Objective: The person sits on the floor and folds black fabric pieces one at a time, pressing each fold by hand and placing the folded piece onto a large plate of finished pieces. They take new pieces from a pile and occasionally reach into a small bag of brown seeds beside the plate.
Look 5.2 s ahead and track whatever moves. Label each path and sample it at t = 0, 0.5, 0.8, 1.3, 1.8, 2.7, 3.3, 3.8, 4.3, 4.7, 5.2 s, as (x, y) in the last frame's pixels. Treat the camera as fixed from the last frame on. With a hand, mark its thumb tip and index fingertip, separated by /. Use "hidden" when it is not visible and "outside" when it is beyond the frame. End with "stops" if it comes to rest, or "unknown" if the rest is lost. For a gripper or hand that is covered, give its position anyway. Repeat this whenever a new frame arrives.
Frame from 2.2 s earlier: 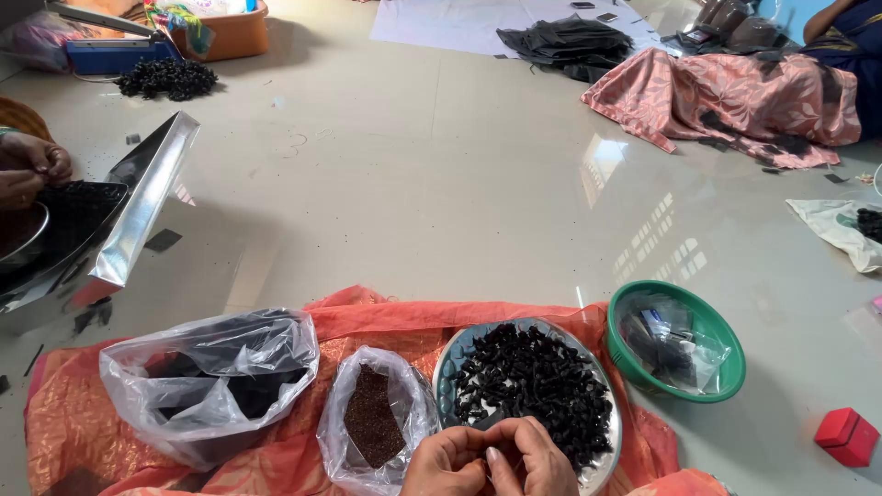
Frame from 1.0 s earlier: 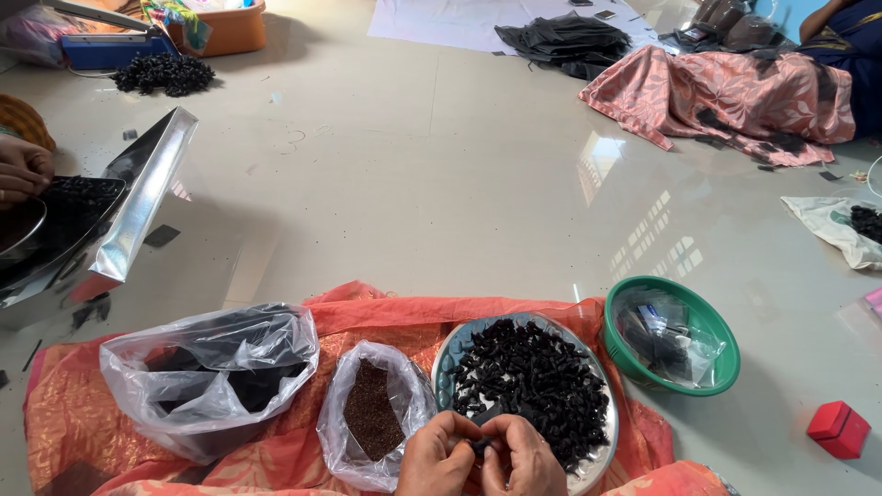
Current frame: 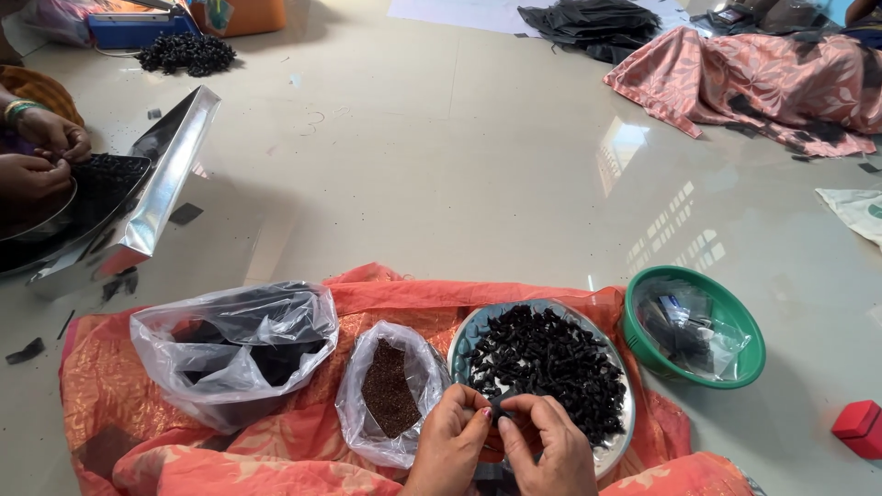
left hand: (486, 408)/(486, 406) (492, 415)/(489, 411) (493, 414)/(494, 412) (493, 422)/(492, 429) (492, 432)/(495, 436) (486, 434)/(487, 437) (499, 423)/(504, 421) (503, 423)/(502, 429) (510, 422)/(514, 429) stops
right hand: (507, 422)/(509, 400) (512, 416)/(511, 409) (518, 415)/(515, 414) (512, 419)/(512, 410) (509, 423)/(514, 411) (497, 432)/(502, 419) (510, 425)/(512, 419) (502, 446)/(505, 410) (523, 418)/(523, 419) (523, 422)/(519, 423) (522, 435)/(517, 412)

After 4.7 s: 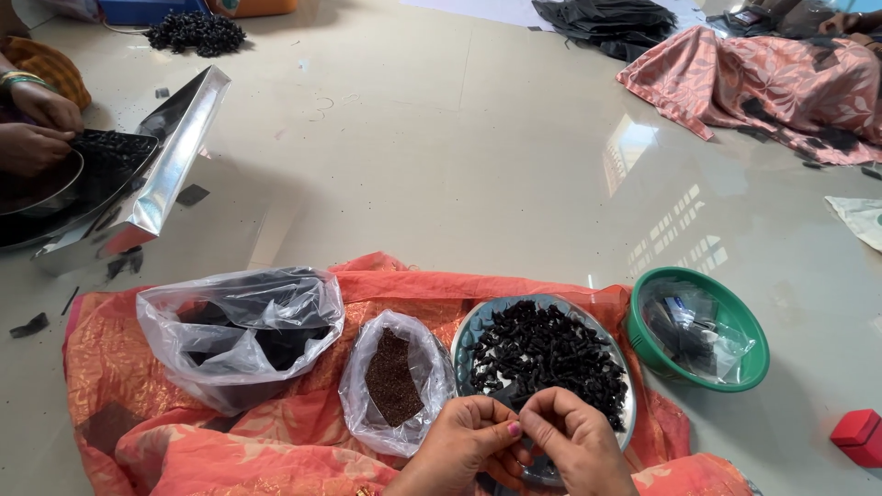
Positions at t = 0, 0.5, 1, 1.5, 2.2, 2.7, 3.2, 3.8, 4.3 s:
black fabric piece: (514, 401) (513, 406) (522, 406) (531, 414) (534, 413) (531, 419) (529, 421) (543, 427) (535, 432)
left hand: (517, 420)/(518, 431) (513, 417)/(515, 426) (518, 418)/(520, 427) (524, 432)/(521, 423) (526, 417)/(522, 424) (525, 421)/(522, 440) (521, 426)/(520, 439) (535, 447)/(525, 440) (538, 468)/(520, 456)
right hand: (527, 417)/(523, 417) (527, 429)/(523, 406) (530, 422)/(532, 419) (542, 408)/(533, 419) (544, 418)/(543, 423) (530, 432)/(543, 434) (538, 423)/(541, 439) (553, 432)/(543, 452) (546, 433)/(524, 444)

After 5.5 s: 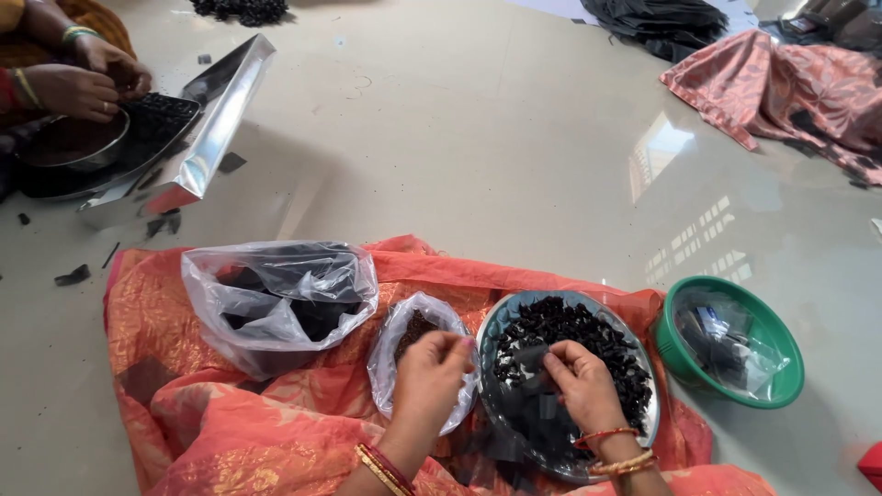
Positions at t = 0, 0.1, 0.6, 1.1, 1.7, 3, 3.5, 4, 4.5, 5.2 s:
black fabric piece: (531, 357) (518, 349) (438, 322) (443, 329) (467, 329) (483, 349) (509, 356) (516, 368) (524, 387) (532, 389)
left hand: (467, 338)/(468, 348) (491, 351)/(482, 354) (423, 316)/(426, 316) (434, 320)/(442, 320) (465, 335)/(471, 333) (474, 350)/(484, 350) (497, 352)/(504, 358) (509, 363)/(513, 370) (516, 386)/(519, 401) (532, 386)/(534, 403)
right hand: (547, 358)/(543, 362) (532, 348)/(530, 349) (435, 374)/(440, 366) (488, 323)/(492, 318) (474, 342)/(476, 335) (507, 365)/(496, 357) (523, 363)/(519, 361) (523, 371)/(524, 356) (526, 395)/(523, 386) (538, 417)/(539, 371)

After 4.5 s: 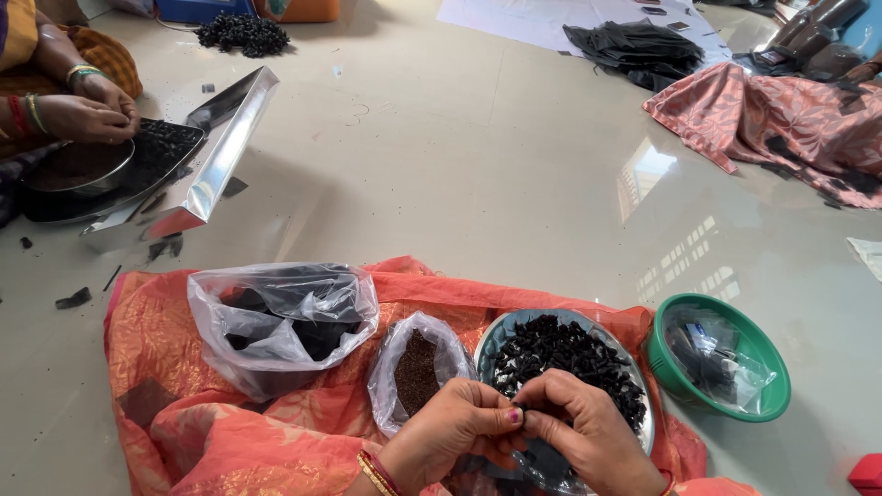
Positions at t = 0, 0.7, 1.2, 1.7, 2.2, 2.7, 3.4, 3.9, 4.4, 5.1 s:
black fabric piece: (524, 409) (531, 411) (558, 458) (552, 458) (552, 451) (551, 451) hidden hidden hidden hidden
black fabric piece: hidden hidden hidden hidden hidden hidden hidden (540, 408) (442, 357) (442, 350)
left hand: (516, 408)/(518, 423) (531, 409)/(533, 426) (550, 466)/(543, 456) (538, 450)/(533, 466) (565, 457)/(546, 458) (549, 449)/(539, 457) (469, 376)/(467, 373) (465, 374)/(465, 379) (431, 345)/(439, 350) (434, 343)/(445, 345)
right hand: (526, 417)/(522, 408) (538, 439)/(537, 393) (561, 466)/(571, 454) (557, 475)/(567, 467) (553, 465)/(555, 469) (557, 465)/(563, 468) (570, 376)/(581, 373) (554, 399)/(559, 396) (457, 367)/(461, 362) (482, 341)/(486, 334)

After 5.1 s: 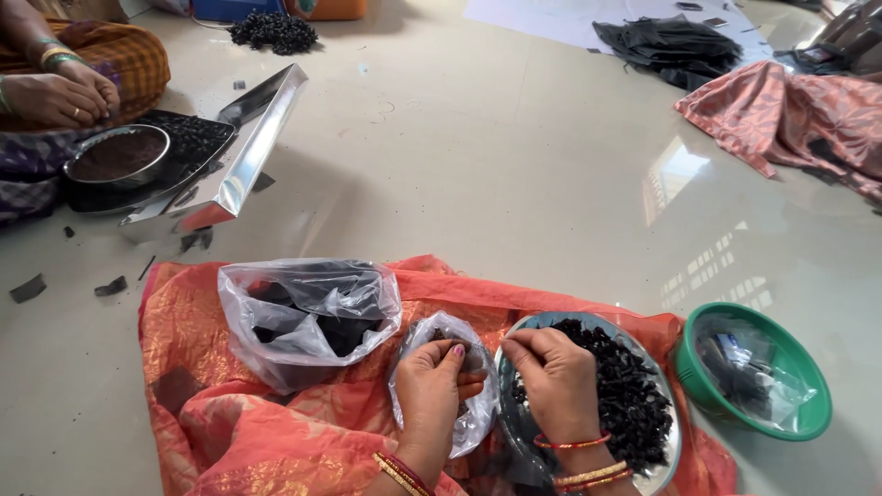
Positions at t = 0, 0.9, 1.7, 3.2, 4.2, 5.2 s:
black fabric piece: (464, 353) (462, 355) (501, 367) (519, 394) (538, 409) (566, 428)
left hand: (457, 345)/(467, 347) (451, 342)/(462, 344) (488, 358)/(500, 365) (511, 379)/(510, 391) (535, 401)/(535, 418) (554, 420)/(549, 425)
right hand: (507, 345)/(510, 339) (500, 346)/(502, 340) (516, 366)/(516, 362) (526, 386)/(525, 381) (549, 427)/(541, 396) (582, 430)/(577, 445)

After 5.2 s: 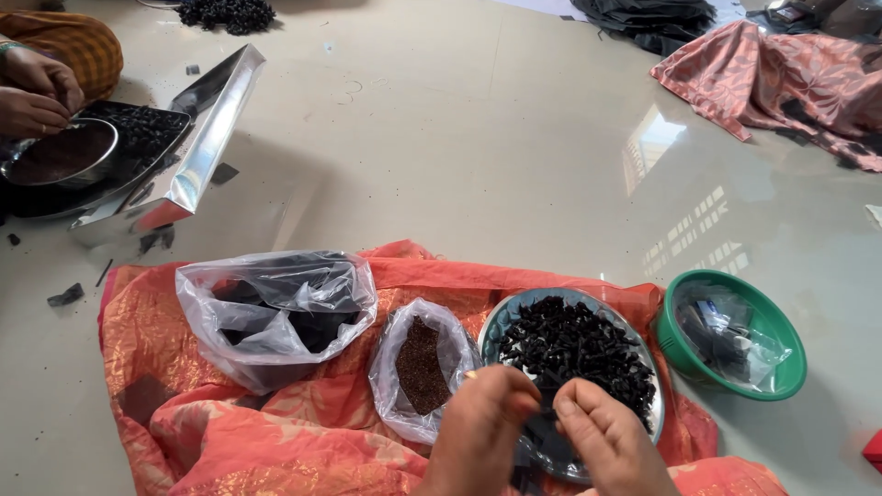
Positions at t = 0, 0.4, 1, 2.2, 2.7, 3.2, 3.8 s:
black fabric piece: (546, 406) (552, 418) (557, 437) hidden hidden hidden hidden
black fabric piece: hidden hidden hidden hidden (521, 392) (437, 346) (424, 335)
left hand: (533, 400)/(527, 406) (547, 417)/(546, 437) (549, 426)/(544, 453) (415, 329)/(419, 329) (452, 347)/(454, 344) (414, 326)/(426, 327) (403, 324)/(417, 319)
right hand: (562, 406)/(558, 421) (556, 421)/(564, 426) (557, 440)/(566, 444) (558, 392)/(570, 386) (528, 382)/(534, 377) (454, 357)/(459, 355) (435, 379)/(429, 380)

